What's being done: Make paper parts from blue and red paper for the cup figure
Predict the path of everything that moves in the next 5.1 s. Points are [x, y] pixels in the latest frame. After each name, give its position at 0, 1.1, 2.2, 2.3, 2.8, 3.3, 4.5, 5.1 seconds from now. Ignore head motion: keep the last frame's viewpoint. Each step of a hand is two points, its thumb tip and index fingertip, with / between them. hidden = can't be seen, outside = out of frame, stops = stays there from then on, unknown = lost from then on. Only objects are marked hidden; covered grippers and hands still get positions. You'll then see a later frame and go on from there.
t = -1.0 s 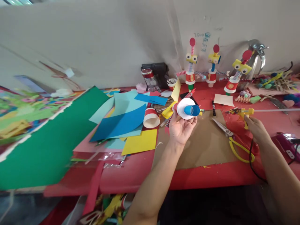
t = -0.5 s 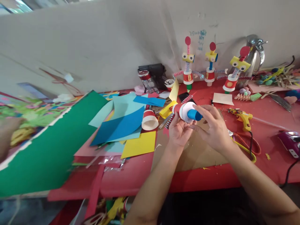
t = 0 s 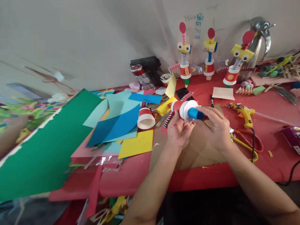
cup figure with yellow head and blue base: [183, 109] [185, 111] [178, 108] [175, 107] [171, 107] [177, 109] [187, 110] [187, 110]
left hand: [176, 107]/[184, 103] [179, 109]/[188, 105] [167, 108]/[179, 106] [164, 108]/[177, 107] [173, 111]/[173, 101] [184, 115]/[177, 102] [191, 129]/[186, 113] [194, 121]/[187, 111]
right hand: [196, 118]/[193, 109] [196, 121]/[191, 109] [188, 128]/[190, 118] [188, 128]/[188, 119] [187, 127]/[190, 116] [189, 123]/[194, 113] [216, 115]/[222, 113] [212, 117]/[216, 115]

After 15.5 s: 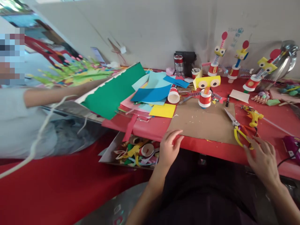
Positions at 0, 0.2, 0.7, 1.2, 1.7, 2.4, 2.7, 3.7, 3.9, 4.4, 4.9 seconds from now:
cup figure with yellow head and blue base: [205, 96] [205, 96] [205, 96] [205, 96] [205, 96] [213, 88] [224, 85] [225, 87] stops
left hand: [181, 137]/[182, 133] [171, 134]/[171, 128] [170, 116]/[170, 112] [177, 101]/[174, 91] [199, 111]/[194, 105] [216, 99]/[210, 93] [225, 94]/[220, 88] [225, 96]/[221, 92] [225, 96]/[221, 92] [210, 108]/[211, 101] [164, 98]/[163, 90]
right hand: [245, 146]/[245, 138] [251, 150]/[252, 143] [242, 144]/[238, 137] [234, 140]/[234, 130] [234, 141]/[229, 133] [237, 148]/[230, 140] [237, 149]/[229, 141] [238, 149]/[229, 141] [237, 148]/[229, 142] [236, 146]/[230, 140] [213, 124]/[209, 127]

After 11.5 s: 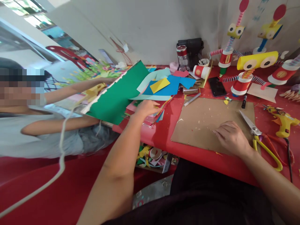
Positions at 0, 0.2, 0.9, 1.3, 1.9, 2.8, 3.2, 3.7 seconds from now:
stack of coloured paper sheets: [155, 97] [155, 98] [154, 99] [154, 99] [155, 97] [151, 103] stops
red paper strip: hidden hidden hidden hidden hidden [175, 101] [209, 114] [201, 132]
left hand: [161, 109]/[159, 106] [160, 110]/[160, 107] [155, 101]/[154, 104] [153, 101]/[151, 100] [156, 101]/[156, 99] [178, 108]/[182, 106] [224, 146]/[223, 132] [204, 145]/[221, 140]
right hand: [214, 131]/[215, 134] [214, 131]/[215, 134] [215, 131]/[215, 134] [214, 131]/[216, 135] [214, 131]/[215, 135] [215, 130]/[213, 132] [226, 137]/[217, 137] [263, 148]/[254, 139]

